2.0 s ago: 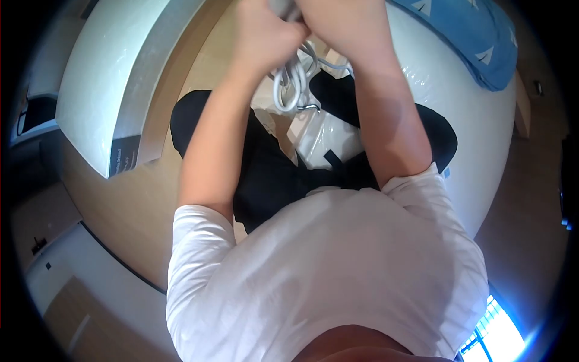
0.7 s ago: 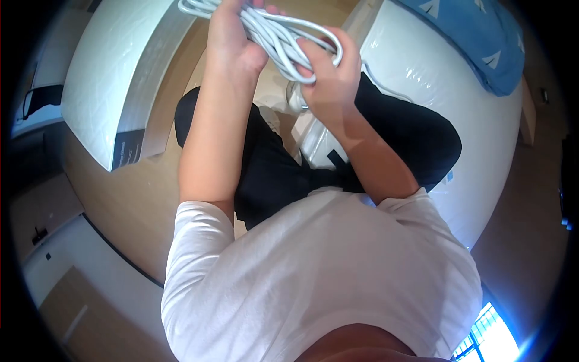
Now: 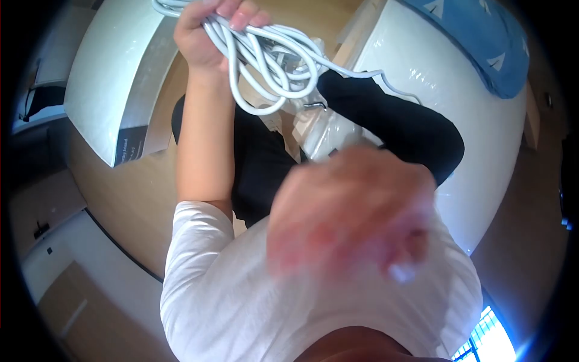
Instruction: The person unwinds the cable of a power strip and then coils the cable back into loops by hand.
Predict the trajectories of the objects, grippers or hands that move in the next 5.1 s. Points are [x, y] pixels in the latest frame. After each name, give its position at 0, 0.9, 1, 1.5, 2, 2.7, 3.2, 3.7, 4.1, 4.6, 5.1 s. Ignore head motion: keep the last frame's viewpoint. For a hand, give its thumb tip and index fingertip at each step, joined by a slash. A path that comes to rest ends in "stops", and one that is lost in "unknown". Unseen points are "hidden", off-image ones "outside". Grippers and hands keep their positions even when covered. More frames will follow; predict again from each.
white power strip cable: [249, 47] [239, 49] [241, 47] [253, 45] [272, 33] [281, 40] [327, 21] [318, 13] outside [366, 27] [361, 42]
left hand: outside [207, 6]/outside [214, 5]/outside [236, 6]/outside [282, 2]/outside [304, 9]/[302, 13] [353, 48]/outside outside [346, 28]/outside [357, 56]/[354, 13] [324, 27]/[345, 46]
right hand: [386, 261]/[333, 250] [354, 178]/[305, 88] [297, 74]/[311, 21] [277, 83]/[270, 59] [275, 67]/[279, 49] [281, 80]/[276, 54] [275, 40]/outside outside outside outside outside

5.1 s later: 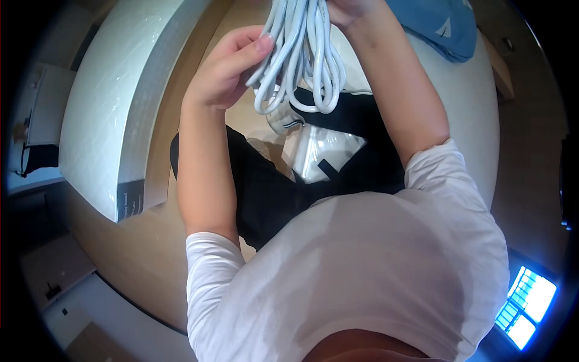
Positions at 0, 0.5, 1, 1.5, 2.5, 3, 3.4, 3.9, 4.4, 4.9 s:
white power strip cable: [299, 41] [304, 53] [305, 53] [308, 31] [307, 30] [301, 24] [289, 40] [286, 44] [284, 36] [286, 41]
left hand: [267, 37]/[290, 50] [247, 30]/[286, 48] [294, 90]/[302, 52] [298, 80]/[303, 54] [264, 53]/[271, 40] [263, 65]/[265, 37] [272, 67]/[274, 29] [293, 58]/[286, 32] [266, 45]/[272, 39] [262, 42]/[265, 41]

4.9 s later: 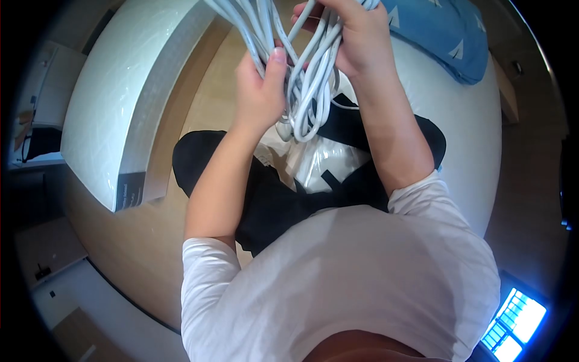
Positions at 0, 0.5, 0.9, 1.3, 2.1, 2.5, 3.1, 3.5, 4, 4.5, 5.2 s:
white power strip cable: [308, 54] [315, 62] [323, 65] [321, 62] [292, 38] [297, 33] [301, 35] [288, 63] [285, 80] [292, 72] [283, 102]
left hand: [284, 52]/[286, 51] [260, 49]/[264, 43] [213, 50]/[226, 32] [247, 47]/[241, 38] [293, 74]/[293, 51] [290, 72]/[282, 43] [295, 84]/[287, 53] [244, 53]/[240, 34] [253, 58]/[255, 64] [280, 75]/[271, 63] [224, 54]/[252, 74]
right hand: outside outside outside outside [291, 3]/outside [275, 25]/outside [286, 17]/outside [269, 59]/[279, 28] [269, 77]/[289, 52] [274, 82]/[286, 50] [259, 66]/[266, 48]

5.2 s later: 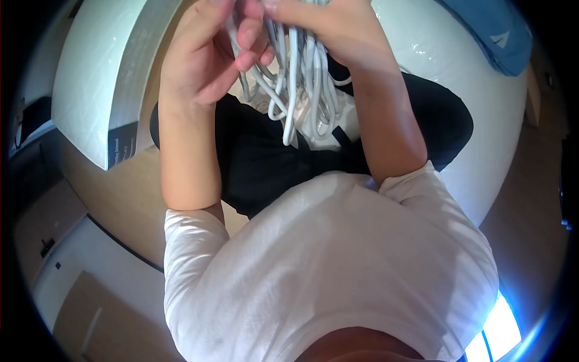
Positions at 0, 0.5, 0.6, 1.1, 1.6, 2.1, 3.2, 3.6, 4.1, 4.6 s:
white power strip cable: [299, 59] [316, 52] [314, 38] [303, 141] [287, 132] [278, 143] [323, 86] [307, 90] [284, 39] [288, 10]
left hand: outside/[252, 16] [66, 47]/[85, 48] [58, 65]/[71, 67] [48, 88]/[59, 106] [46, 99]/[61, 116] [38, 124]/[65, 131] [91, 41]/[93, 71] [123, 5]/[126, 38] outside/[234, 5] outside
right hand: [265, 4]/outside outside outside [321, 117]/[308, 79] [283, 134]/[246, 78] [300, 137]/[253, 94] [349, 28]/[331, 17] outside [253, 1]/outside outside

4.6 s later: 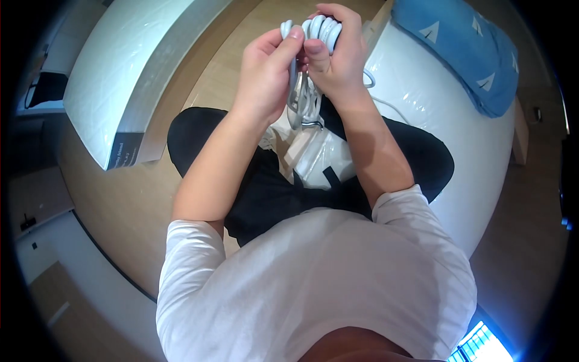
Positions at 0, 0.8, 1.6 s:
white power strip cable: [306, 59] [290, 79] [341, 69]
left hand: [297, 29]/[312, 38] [172, 24]/[177, 38] [218, 19]/[227, 36]
right hand: [298, 42]/[322, 8] [303, 109]/[323, 79] [421, 8]/[424, 7]

